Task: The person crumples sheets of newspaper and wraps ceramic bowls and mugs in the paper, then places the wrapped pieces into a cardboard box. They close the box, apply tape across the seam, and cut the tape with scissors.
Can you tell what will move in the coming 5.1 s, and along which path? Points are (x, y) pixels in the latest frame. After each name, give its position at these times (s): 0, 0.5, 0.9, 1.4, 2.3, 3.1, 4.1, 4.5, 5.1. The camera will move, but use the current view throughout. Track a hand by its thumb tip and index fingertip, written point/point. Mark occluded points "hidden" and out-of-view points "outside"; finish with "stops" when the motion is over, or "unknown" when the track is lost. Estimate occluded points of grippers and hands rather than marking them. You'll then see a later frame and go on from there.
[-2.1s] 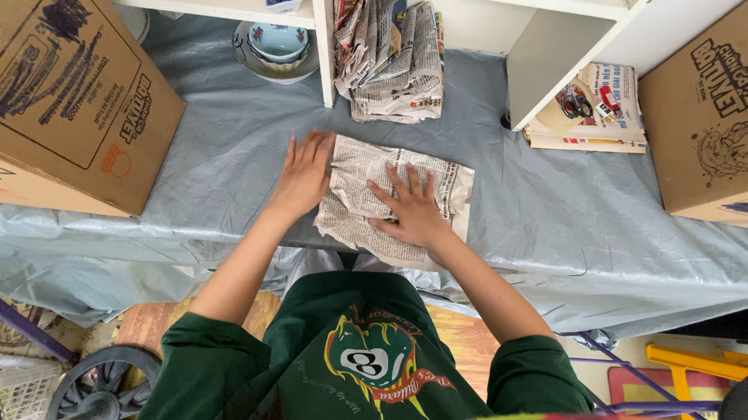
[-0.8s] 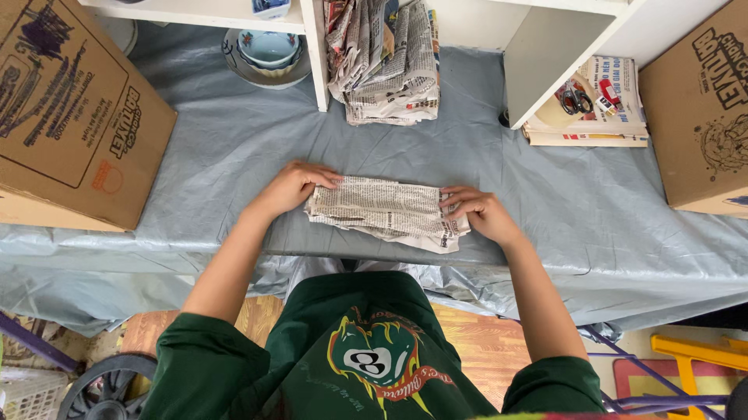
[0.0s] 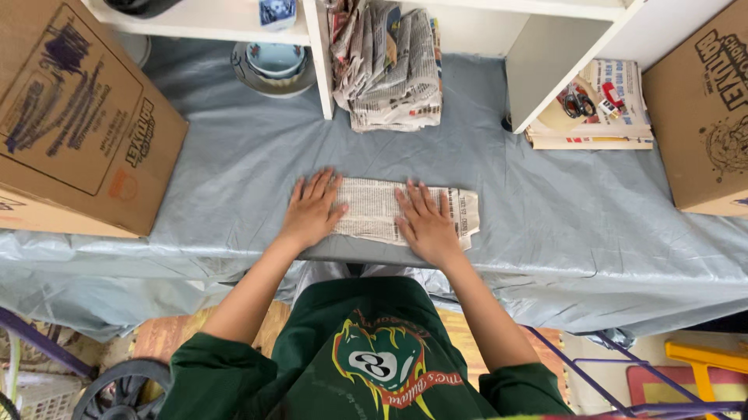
newspaper sheet: (386, 212) (429, 212) (416, 233) (428, 206) (414, 197) (411, 202) (400, 69) (368, 54) (356, 54)
left hand: (346, 210)/(338, 178) (375, 239)/(365, 239) (419, 223)/(435, 203) (405, 227)/(416, 206) (392, 221)/(385, 190) (383, 181)/(377, 155) (411, 116)/(404, 79) (398, 144)/(388, 110) (388, 146)/(391, 112)
right hand: (397, 221)/(401, 189) (383, 278)/(375, 235) (406, 284)/(395, 263) (442, 190)/(440, 193) (392, 211)/(386, 183) (388, 268)/(390, 211) (401, 125)/(383, 82) (355, 68)/(350, 43) (365, 48)/(377, 17)

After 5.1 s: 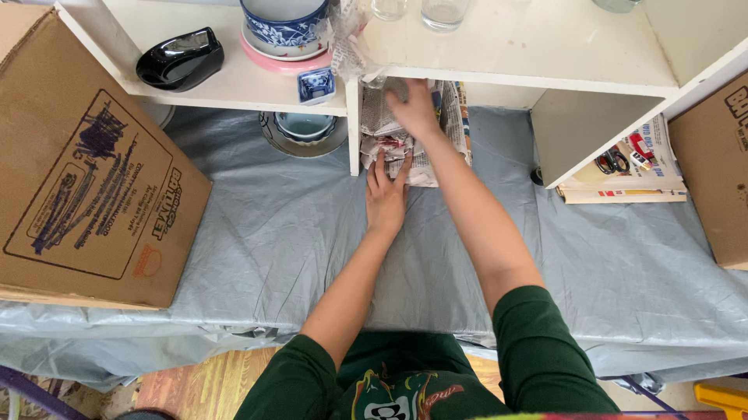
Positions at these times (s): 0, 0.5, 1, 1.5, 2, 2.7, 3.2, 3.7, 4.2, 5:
black-handled scissors: (612, 161) (612, 161) (612, 161) (611, 159) (600, 166) (550, 237) (511, 229) stops
taped cardboard box with marker scribbles: (91, 175) (91, 175) (91, 175) (91, 175) (91, 175) (91, 175) (91, 175) (2, 192) (54, 209) (260, 229)
left hand: (405, 187)/(410, 154) (421, 182)/(411, 149) (401, 174)/(394, 152) (384, 172)/(379, 152) (373, 205)/(369, 190) (175, 276)/(183, 266) outside outside outside (100, 314)/(122, 278)
right hand: (385, 93)/(396, 64) (442, 98)/(428, 97) (493, 152)/(497, 136) (606, 167)/(630, 155) (562, 177)/(599, 162) (525, 238)/(539, 246) (406, 199)/(410, 189) (193, 93)/(188, 99) (251, 115)/(234, 131) (438, 151)/(408, 158)

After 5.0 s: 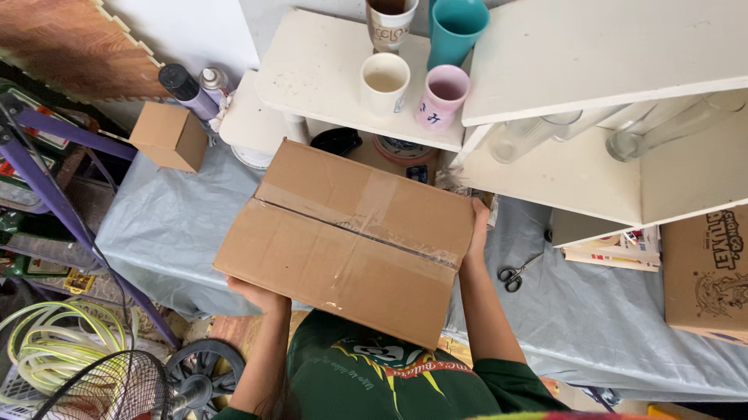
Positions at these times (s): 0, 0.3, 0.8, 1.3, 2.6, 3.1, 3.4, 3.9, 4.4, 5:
black-handled scissors: (518, 273) (518, 273) (518, 273) (518, 273) (511, 309) (483, 317) (469, 313) (472, 300) (528, 308) (499, 254)
taped cardboard box with marker scribbles: (351, 241) (363, 234) (356, 243) (342, 238) (380, 240) stops
left hand: (229, 273)/(241, 250) (243, 279)/(249, 253) (259, 280)/(272, 255) (289, 267)/(299, 251) (418, 257)/(421, 228) (423, 257)/(424, 225) (425, 262)/(426, 227) (427, 266)/(420, 224) (445, 266)/(417, 222) (357, 250)/(310, 238)
right hand: (478, 202)/(455, 201) (486, 191)/(466, 191) (446, 245)/(438, 241) (411, 261)/(404, 257) (511, 321)/(486, 328) (485, 317)/(453, 345) (468, 312)/(448, 338) (476, 295)/(456, 324) (530, 307)/(517, 330) (499, 258)/(509, 270)

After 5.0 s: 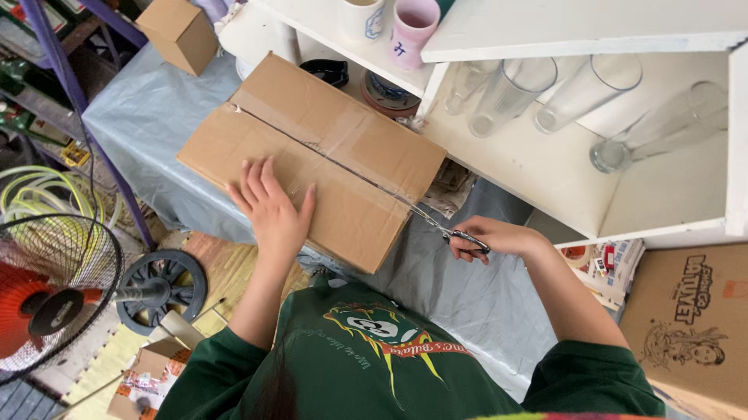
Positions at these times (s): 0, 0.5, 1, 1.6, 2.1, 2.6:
black-handled scissors: (448, 232) (445, 222) (444, 227) (430, 210) (366, 148) (457, 198)
left hand: (314, 187)/(270, 158) (316, 187)/(276, 162) (316, 190)/(279, 166) (317, 189)/(275, 164) (319, 191)/(276, 168) (329, 197)/(315, 177)
right hand: (452, 241)/(462, 259) (461, 225)/(463, 248) (456, 229)/(455, 253) (433, 219)/(449, 234) (381, 157)/(401, 178) (463, 200)/(489, 221)

